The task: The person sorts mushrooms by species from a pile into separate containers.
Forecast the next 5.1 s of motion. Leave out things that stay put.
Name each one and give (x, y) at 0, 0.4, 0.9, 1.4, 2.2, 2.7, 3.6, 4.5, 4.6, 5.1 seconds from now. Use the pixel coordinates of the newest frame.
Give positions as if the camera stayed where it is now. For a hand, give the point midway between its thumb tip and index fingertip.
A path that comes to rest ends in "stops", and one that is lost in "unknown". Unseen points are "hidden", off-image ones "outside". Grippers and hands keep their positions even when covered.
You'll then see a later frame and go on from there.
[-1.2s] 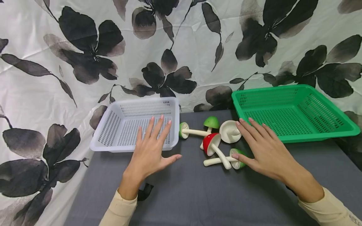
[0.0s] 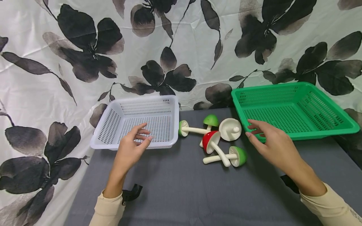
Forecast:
red-capped toy mushroom: (231, 130) (231, 130) (231, 130) (231, 130) (231, 130) (231, 130) (232, 133) (225, 129) (223, 130) (231, 126)
red-capped toy mushroom: (214, 145) (214, 145) (214, 145) (214, 145) (214, 145) (214, 145) (214, 145) (207, 146) (204, 147) (195, 146)
left hand: (154, 131) (133, 136) (119, 141) (117, 143) (122, 142) stops
right hand: (252, 127) (250, 126) (247, 125) (246, 124) (244, 123) (238, 127) (238, 140) (243, 136) (242, 135) (238, 135)

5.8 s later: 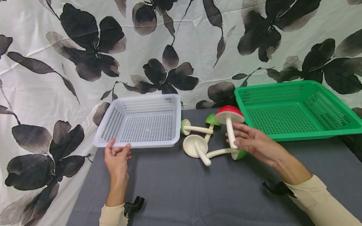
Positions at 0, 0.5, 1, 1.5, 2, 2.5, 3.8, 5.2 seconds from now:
red-capped toy mushroom: (230, 122) (224, 117) (217, 111) (206, 108) (193, 104) (178, 103) (164, 104) (150, 129)
right hand: (238, 133) (232, 129) (225, 123) (213, 118) (199, 114) (184, 112) (169, 109) (202, 123)

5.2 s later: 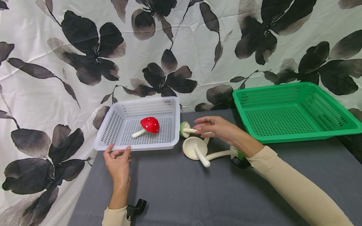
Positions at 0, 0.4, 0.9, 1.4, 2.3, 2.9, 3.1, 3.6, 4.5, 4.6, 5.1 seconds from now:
red-capped toy mushroom: (196, 149) (196, 149) (196, 149) (196, 149) (196, 149) (196, 149) (198, 148) (199, 143) (199, 133) (199, 132) (198, 126)
right hand: (201, 125) (206, 131) (210, 138) (211, 147) (205, 153) (205, 152) (207, 152) (209, 147) (209, 137) (209, 135) (208, 129)

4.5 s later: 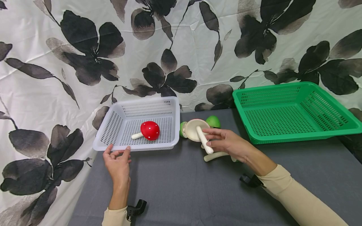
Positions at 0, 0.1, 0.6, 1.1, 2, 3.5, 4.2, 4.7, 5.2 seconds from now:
red-capped toy mushroom: (199, 133) (199, 132) (198, 126) (195, 120) (187, 113) (170, 112) (165, 114) stops
right hand: (209, 137) (209, 135) (208, 129) (205, 125) (196, 117) (178, 117) (173, 119) (178, 125) (186, 124)

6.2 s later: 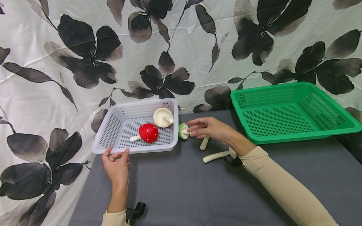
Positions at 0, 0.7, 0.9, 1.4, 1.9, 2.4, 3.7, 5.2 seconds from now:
left hand: (122, 148) (122, 148) (122, 148) (126, 146) (142, 137) (157, 135) (177, 135) (191, 136)
right hand: (193, 129) (200, 131) (203, 131) (206, 132) (219, 129) (251, 124) (312, 132) (330, 132)

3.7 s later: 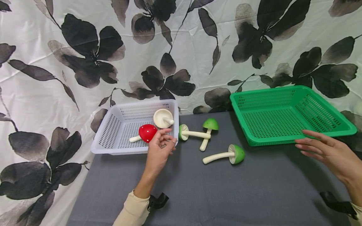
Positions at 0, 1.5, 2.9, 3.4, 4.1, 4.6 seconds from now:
left hand: (179, 135) (192, 137) (197, 141) (210, 148) (223, 152) (226, 155)
right hand: (310, 133) (326, 134) stops

